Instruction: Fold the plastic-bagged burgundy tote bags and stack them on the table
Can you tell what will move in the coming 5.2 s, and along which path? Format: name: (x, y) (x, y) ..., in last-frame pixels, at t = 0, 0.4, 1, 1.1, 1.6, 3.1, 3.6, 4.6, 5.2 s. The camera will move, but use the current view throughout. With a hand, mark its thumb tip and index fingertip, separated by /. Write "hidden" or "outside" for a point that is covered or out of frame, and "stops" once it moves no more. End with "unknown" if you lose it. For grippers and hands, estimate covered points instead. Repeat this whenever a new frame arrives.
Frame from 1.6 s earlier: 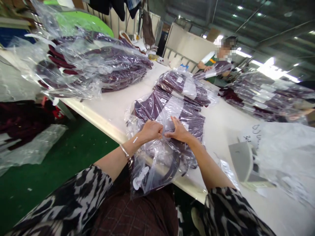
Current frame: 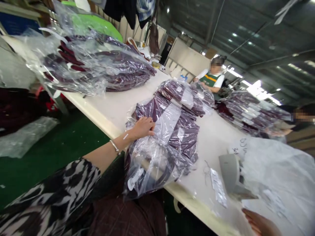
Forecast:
left hand: (155, 132)/(153, 129) (155, 133)/(153, 129) (155, 132)/(153, 130) (155, 132)/(153, 130) (154, 131)/(153, 128) (159, 135)/(157, 132) (158, 148)/(153, 147) (162, 152)/(159, 152) (160, 138)/(163, 135)

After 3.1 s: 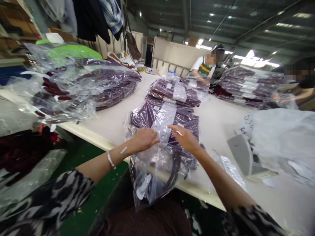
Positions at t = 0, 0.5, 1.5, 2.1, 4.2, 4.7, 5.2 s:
left hand: (157, 140)/(154, 138) (157, 154)/(152, 155) (162, 157)/(159, 158) (158, 143)/(161, 139) (91, 187)/(86, 186) (145, 156)/(147, 137) (123, 126)/(120, 123)
right hand: (174, 134)/(167, 128) (155, 134)/(155, 125) (155, 135)/(157, 124) (163, 139)/(163, 137) unknown

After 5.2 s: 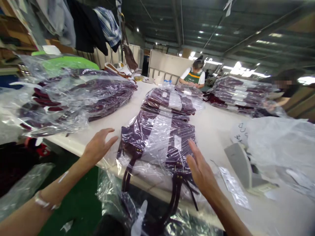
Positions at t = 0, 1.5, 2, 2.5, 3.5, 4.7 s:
burgundy tote bags in a clear plastic bag: (157, 149) (184, 152) (182, 157) (161, 146) (163, 155) (161, 154)
left hand: (117, 138)/(114, 134) (204, 138)/(199, 146) (150, 130)/(146, 134) (143, 122)/(139, 120) (116, 149)/(116, 143) (73, 193)/(80, 190)

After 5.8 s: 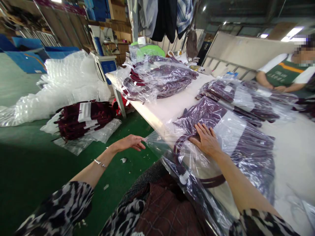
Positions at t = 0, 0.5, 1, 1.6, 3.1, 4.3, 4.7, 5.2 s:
burgundy tote bags in a clear plastic bag: (220, 144) (220, 142) (220, 138) (221, 139) (222, 141) (221, 142) (233, 146) (219, 145)
left hand: (144, 140)/(148, 141) (115, 151)/(110, 151) (153, 124)/(152, 124) unknown
right hand: (191, 137)/(195, 124) (191, 137)/(195, 124) (191, 137)/(195, 124) (190, 137)/(194, 124) (212, 139)/(214, 140) (220, 137)/(217, 138) (189, 124)/(187, 129) (201, 140)/(199, 132)

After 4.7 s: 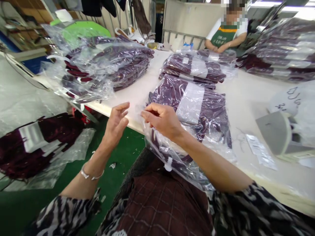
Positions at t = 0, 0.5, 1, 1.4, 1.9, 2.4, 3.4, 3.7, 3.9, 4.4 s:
burgundy tote bags in a clear plastic bag: (188, 118) (182, 120) (181, 112) (179, 116) (178, 120) (177, 120) (179, 115) (178, 117) (179, 115) (182, 118)
left hand: (132, 121)/(132, 110) (151, 144)/(152, 149) (160, 159)/(160, 166) (158, 156)/(157, 161) (165, 168)/(160, 175) (167, 176)/(165, 182) (144, 136)/(139, 124) (123, 142)/(113, 136) (121, 135)/(118, 125) (176, 147)/(181, 134)
right hand: (141, 113)/(143, 117) (167, 122)/(163, 114) (176, 112)/(175, 102) (172, 113)/(173, 100) (167, 162)/(167, 154) (156, 150)/(163, 153) (158, 147)/(156, 137) (161, 146)/(159, 134) (164, 153)/(167, 138) (225, 186)/(221, 176)

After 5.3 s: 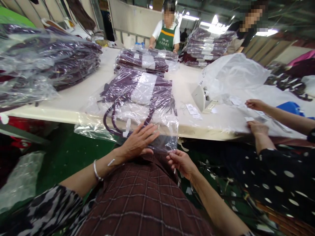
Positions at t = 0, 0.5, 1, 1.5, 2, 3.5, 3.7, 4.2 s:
burgundy tote bags in a clear plastic bag: (138, 102) (134, 100) (133, 97) (135, 99) (134, 95) (139, 99) (138, 100) (135, 98)
left hand: (152, 150)/(158, 133) (145, 144)/(154, 137) (127, 124)/(129, 121) (141, 110)/(142, 104) (139, 98)/(137, 98) (138, 100)/(138, 101) stops
right hand: (168, 153)/(169, 153) (177, 140)/(181, 149) (141, 98)/(140, 96) (142, 101)/(142, 95) (141, 101)/(141, 91) (209, 111)/(213, 111) (198, 105)/(199, 106) (141, 102)/(142, 101)

